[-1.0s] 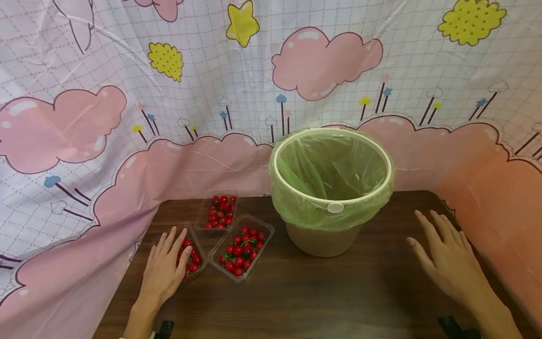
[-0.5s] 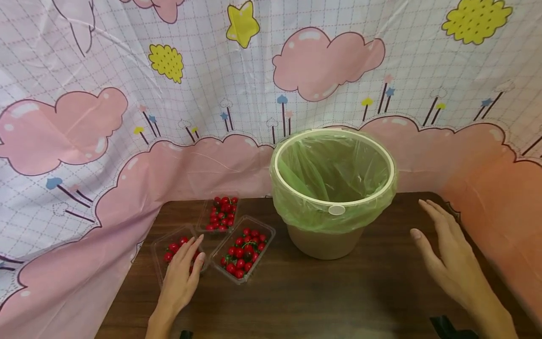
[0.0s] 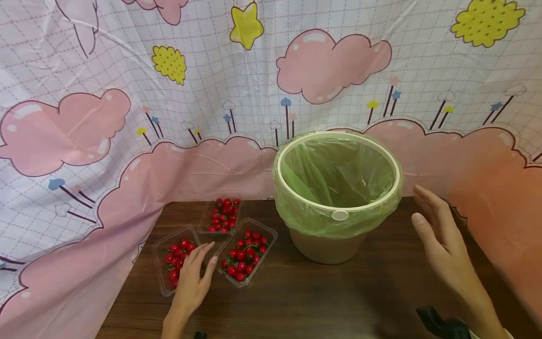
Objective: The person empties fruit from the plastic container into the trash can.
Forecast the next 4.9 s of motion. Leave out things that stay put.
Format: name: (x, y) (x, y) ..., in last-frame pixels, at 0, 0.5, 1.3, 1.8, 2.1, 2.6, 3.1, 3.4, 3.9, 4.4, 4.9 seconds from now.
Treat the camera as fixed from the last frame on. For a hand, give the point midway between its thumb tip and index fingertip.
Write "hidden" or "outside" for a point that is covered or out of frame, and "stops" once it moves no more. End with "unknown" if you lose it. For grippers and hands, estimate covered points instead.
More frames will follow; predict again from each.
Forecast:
clear plastic container: (246, 252) (246, 252) (251, 253) (258, 254) (259, 255) (260, 256) (261, 260) (258, 258) (254, 257) (241, 251) (235, 244)
batch of red cherry tomatoes: (246, 255) (246, 255) (251, 257) (257, 257) (258, 257) (258, 259) (258, 264) (256, 262) (252, 261) (239, 255) (232, 247)
left hand: (220, 249) (228, 248) (234, 255) (242, 255) (240, 253) (240, 254) (241, 256) (239, 253) (232, 252) (218, 247) (210, 240)
right hand: (415, 202) (400, 181) (388, 184) stops

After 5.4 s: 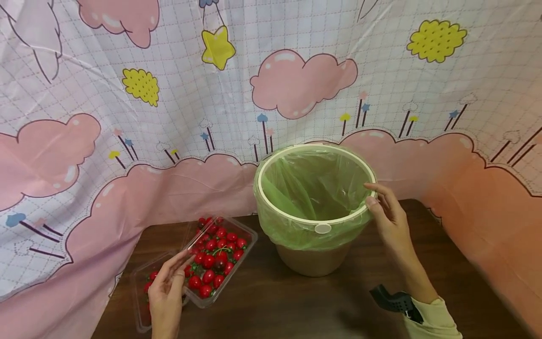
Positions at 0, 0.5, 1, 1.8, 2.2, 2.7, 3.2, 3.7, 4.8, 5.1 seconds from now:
clear plastic container: (217, 258) (215, 259) (212, 254) (211, 238) (212, 235) (214, 228) (214, 219) (218, 205) (249, 175) (257, 169)
batch of red cherry tomatoes: (215, 261) (213, 262) (211, 256) (209, 241) (210, 238) (212, 232) (212, 224) (217, 209) (245, 179) (254, 173)
left hand: (190, 256) (188, 255) (186, 251) (180, 237) (180, 232) (181, 225) (179, 217) (184, 198) (216, 164) (228, 155)

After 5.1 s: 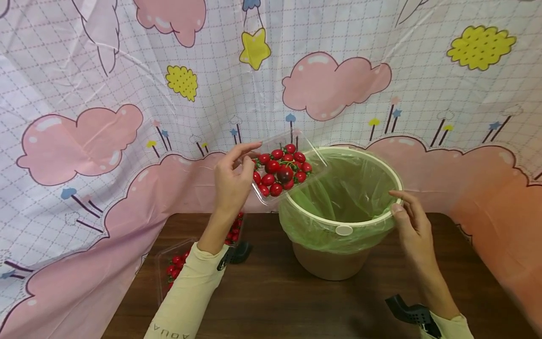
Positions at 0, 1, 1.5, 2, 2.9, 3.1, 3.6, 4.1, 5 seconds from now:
clear plastic container: (284, 167) (299, 167) (303, 168) (304, 167) (310, 170) (310, 171) (315, 168) (314, 168) (259, 184)
batch of red cherry tomatoes: (281, 170) (294, 169) (300, 168) (303, 166) (313, 172) (313, 176) (322, 166) hidden hidden
left hand: (257, 151) (282, 149) (292, 151) (296, 152) (303, 155) (304, 155) (309, 156) (305, 157) (241, 176)

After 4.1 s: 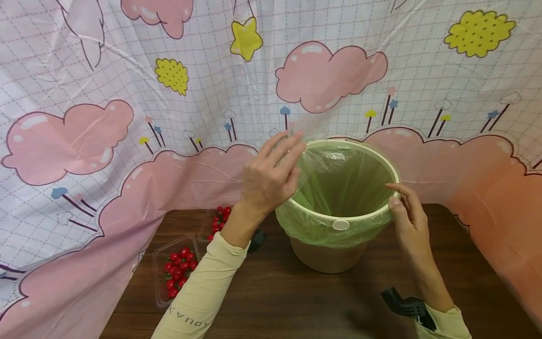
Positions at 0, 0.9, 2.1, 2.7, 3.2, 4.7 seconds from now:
clear plastic container: (308, 163) (254, 180) (239, 231) (253, 240) (257, 243) (257, 252)
left hand: (299, 152) (234, 172) (212, 231) (234, 240) (238, 242) (238, 248)

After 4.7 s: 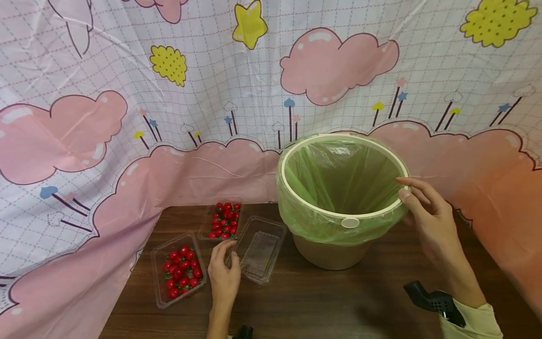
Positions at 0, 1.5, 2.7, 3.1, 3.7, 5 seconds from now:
left hand: (240, 246) (204, 210) (216, 218) (214, 218) (207, 216) (201, 212)

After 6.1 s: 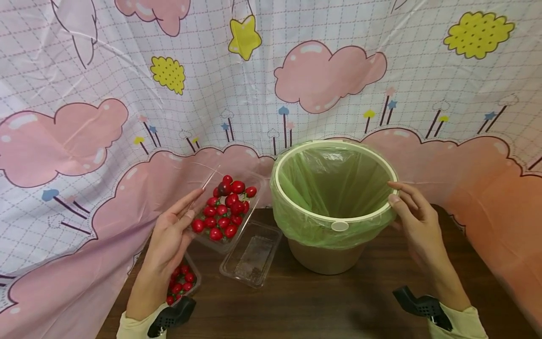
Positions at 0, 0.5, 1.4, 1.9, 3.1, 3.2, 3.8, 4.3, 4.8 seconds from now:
clear plastic container: (224, 205) (235, 188) (268, 166) (293, 154) (312, 160) (312, 160) (314, 167) stops
batch of red cherry tomatoes: (224, 208) (233, 190) (265, 167) (290, 156) (308, 159) (309, 159) (310, 165) (309, 171) (307, 176)
left hand: (202, 199) (211, 178) (246, 155) (270, 147) (293, 151) (293, 151) (298, 153) (300, 154) (302, 156)

